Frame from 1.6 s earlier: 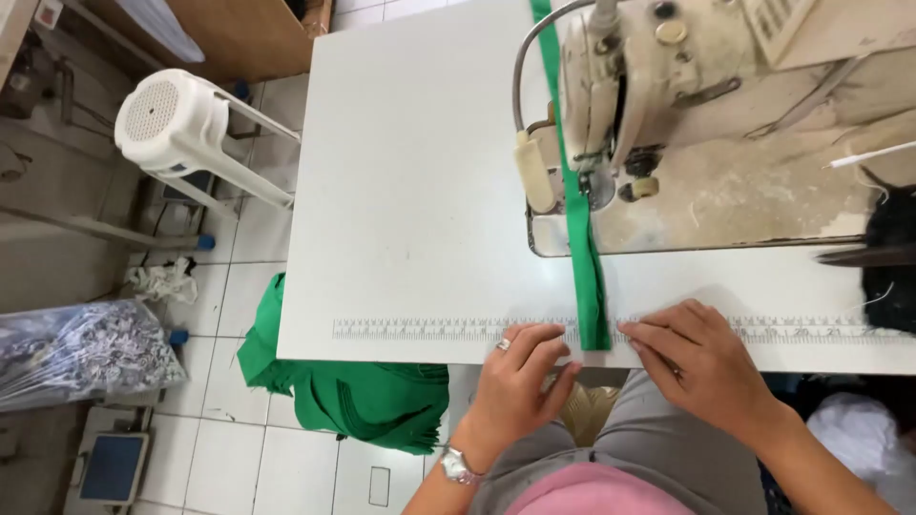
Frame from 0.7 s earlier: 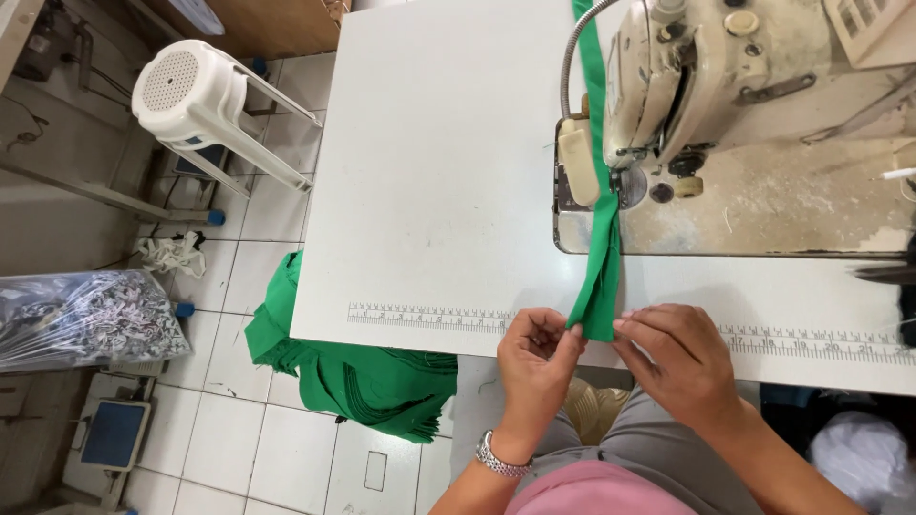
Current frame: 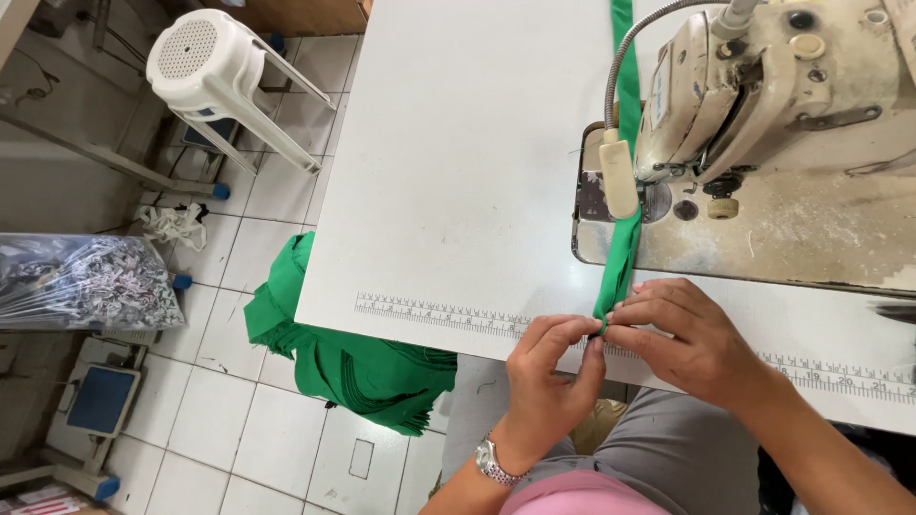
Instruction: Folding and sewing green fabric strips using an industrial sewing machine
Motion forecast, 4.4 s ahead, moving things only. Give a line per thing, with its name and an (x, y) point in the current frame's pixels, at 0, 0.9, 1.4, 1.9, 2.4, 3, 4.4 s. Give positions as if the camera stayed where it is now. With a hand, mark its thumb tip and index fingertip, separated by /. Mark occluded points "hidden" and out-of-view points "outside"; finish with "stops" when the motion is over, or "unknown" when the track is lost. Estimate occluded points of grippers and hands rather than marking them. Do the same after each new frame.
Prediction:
narrow folded green fabric strip: (630, 122) (631, 124) (635, 120) (635, 125) (633, 131) (634, 132) (629, 141)
left hand: (595, 339)/(596, 324) (602, 329)/(605, 318) (607, 338)/(609, 334) (602, 336)/(609, 331) (599, 334)/(610, 334) (606, 342)/(617, 338) (633, 366)/(628, 364)
right hand: (623, 337)/(610, 330) (621, 326)/(618, 320) (659, 294)/(636, 285) (613, 285)/(621, 293) (649, 249)/(623, 240) (638, 293)/(625, 285) (649, 269)/(635, 267)

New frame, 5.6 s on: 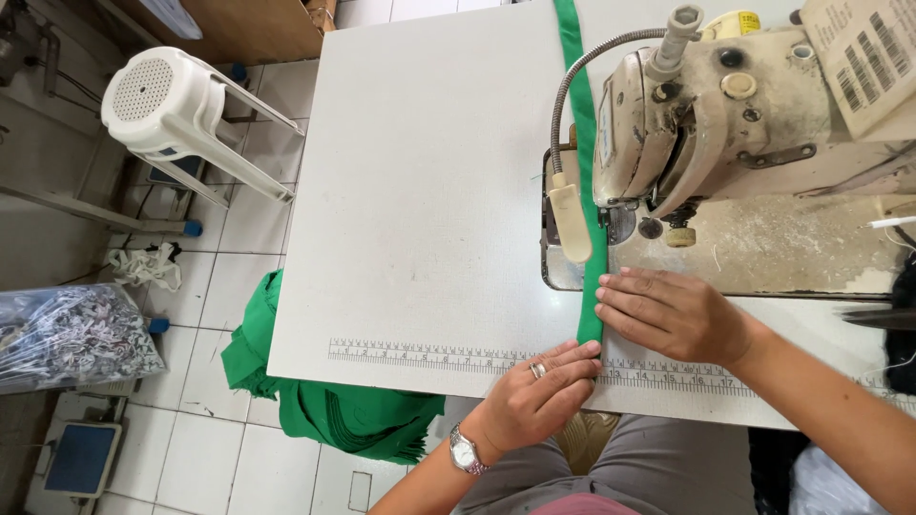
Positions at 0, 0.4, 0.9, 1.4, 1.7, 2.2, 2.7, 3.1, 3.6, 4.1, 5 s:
narrow folded green fabric strip: (585, 163) (584, 158) (585, 152) (584, 149) (585, 141) (583, 133) (586, 147) (587, 147) (587, 150) (586, 157) (584, 143)
left hand: (587, 386)/(590, 384) (568, 348)/(583, 343) (585, 292)/(598, 282) (596, 291)/(596, 286) (593, 278)/(595, 274) (586, 254)/(596, 238) (601, 324)/(600, 315) (604, 325)/(603, 321) (606, 265)/(607, 273) (593, 286)/(607, 262) (602, 261)/(611, 238)
right hand: (613, 315)/(596, 310) (611, 319)/(594, 314) (605, 327)/(600, 315) (620, 311)/(604, 309) (616, 294)/(605, 293) (614, 264)/(606, 266) (613, 285)/(605, 275) (609, 310)/(600, 305) (616, 322)/(609, 320) (606, 335)/(606, 329) (605, 299)/(602, 295)

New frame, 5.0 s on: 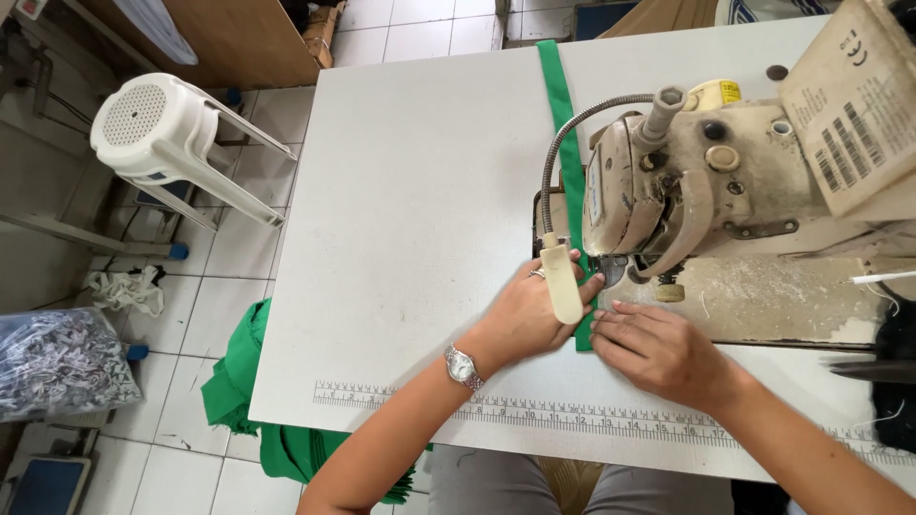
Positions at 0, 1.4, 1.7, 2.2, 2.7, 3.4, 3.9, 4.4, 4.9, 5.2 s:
narrow folded green fabric strip: (574, 190) (577, 169) (576, 169) (576, 166) (576, 164) (576, 165) (574, 162) (573, 160) stops
left hand: (593, 307)/(601, 283) (594, 295)/(590, 291) (594, 295)/(592, 281) (593, 297)/(597, 295) (583, 303)/(596, 291) (578, 306)/(589, 300) (576, 305)/(594, 288) (572, 293)/(594, 280) (575, 292)/(592, 280) (578, 300)/(597, 276)
right hand: (596, 346)/(592, 342) (604, 301)/(597, 300) (601, 297)/(598, 291) (608, 304)/(602, 303) (605, 301)/(599, 304) (620, 297)/(608, 296) (634, 306)/(612, 297) (630, 314)/(601, 280) (638, 309)/(607, 286) (633, 314)/(604, 291)

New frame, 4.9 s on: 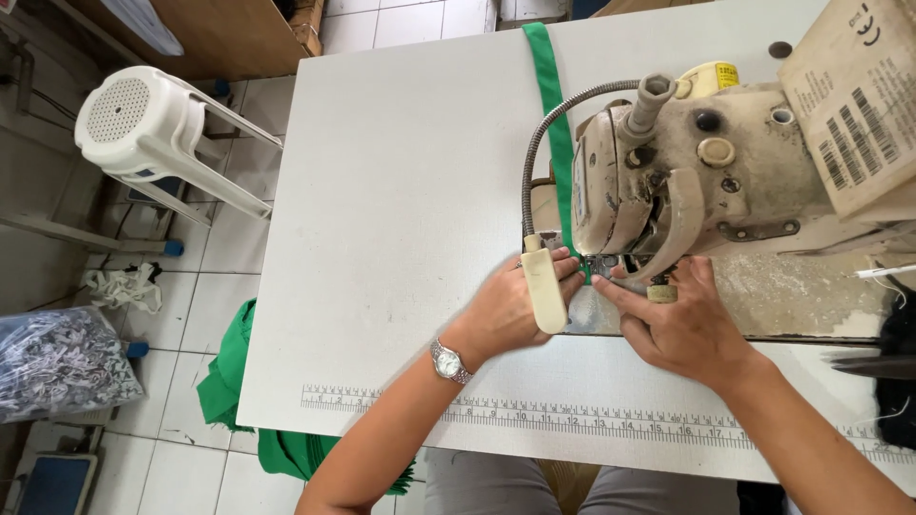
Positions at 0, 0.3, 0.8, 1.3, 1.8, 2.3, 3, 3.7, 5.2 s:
narrow folded green fabric strip: (561, 152) (561, 148) (560, 147) (560, 149) (563, 141) (548, 138) (540, 152) (578, 148) hidden
left hand: (566, 295)/(584, 281) (569, 303)/(589, 276) (566, 296)/(588, 274) (569, 308)/(587, 279) (567, 284)/(585, 264) (548, 273)/(571, 255) (546, 265)/(559, 228) (588, 96)/(565, 58) (315, 425)/(300, 432)
right hand: (632, 310)/(600, 286) (626, 316)/(596, 292) (638, 304)/(598, 288) (638, 309)/(593, 282) (628, 313)/(593, 273) (640, 298)/(612, 260) (638, 296)/(612, 270) (639, 303)/(628, 275) unknown

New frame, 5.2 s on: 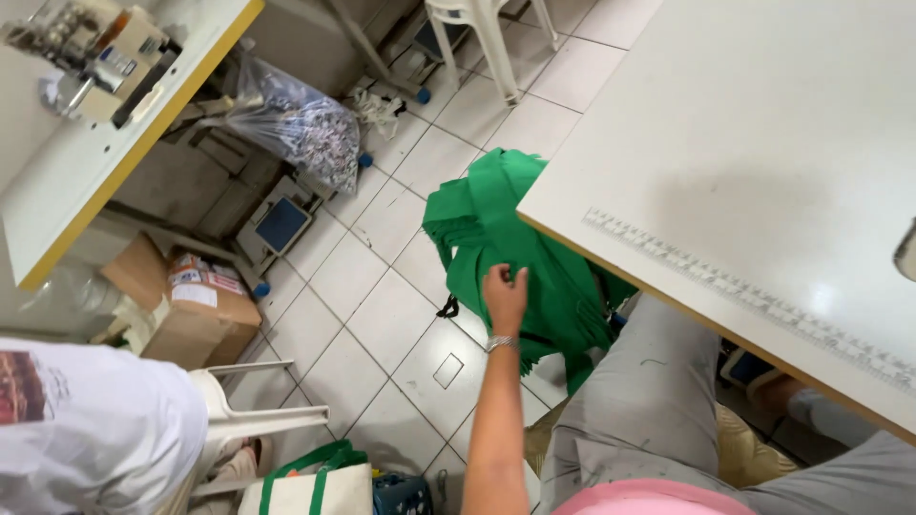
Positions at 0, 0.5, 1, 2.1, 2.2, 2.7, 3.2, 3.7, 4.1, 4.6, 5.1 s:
wide green fabric strip: hidden (515, 239) (520, 244) (649, 345) (648, 341) (559, 312) (713, 381) outside outside outside outside
left hand: (524, 269)/(507, 268) (528, 278)/(515, 283) (523, 291)/(514, 285) (495, 223)/(501, 232) (500, 219)/(501, 230) (398, 183)/(394, 176) (682, 375)/(689, 336) (871, 284)/(877, 234) (885, 333)/(882, 329) (899, 346)/(884, 342) (867, 337)/(856, 336)

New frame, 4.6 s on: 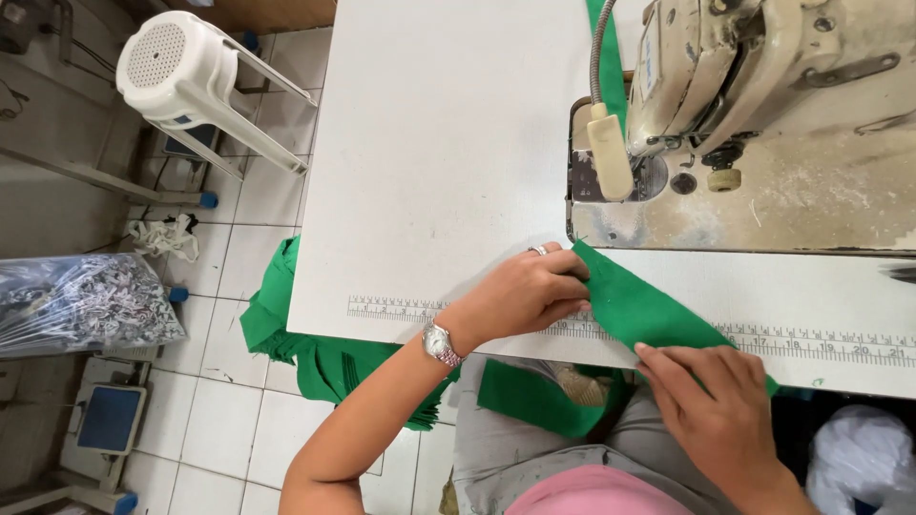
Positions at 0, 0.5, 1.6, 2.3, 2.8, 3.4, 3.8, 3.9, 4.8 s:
wide green fabric strip: (680, 335) (664, 334) (634, 305) (631, 311) (639, 317) (643, 335) (642, 334) (638, 336) (630, 342)
left hand: (588, 305)/(584, 302) (575, 302)/(569, 305) (578, 298)/(561, 269) (604, 329)/(574, 318) (615, 322)/(572, 318) (615, 339)/(590, 282) (615, 339)/(590, 289) (614, 339)/(589, 291) (612, 333)/(611, 279)
right hand: (654, 365)/(642, 352) (650, 362)/(644, 354) (621, 371)/(618, 359) (630, 381)/(616, 363) (629, 378)/(622, 366) (655, 323)/(666, 305) (654, 327)/(663, 312) (653, 324)/(662, 317) (646, 322)/(626, 299)

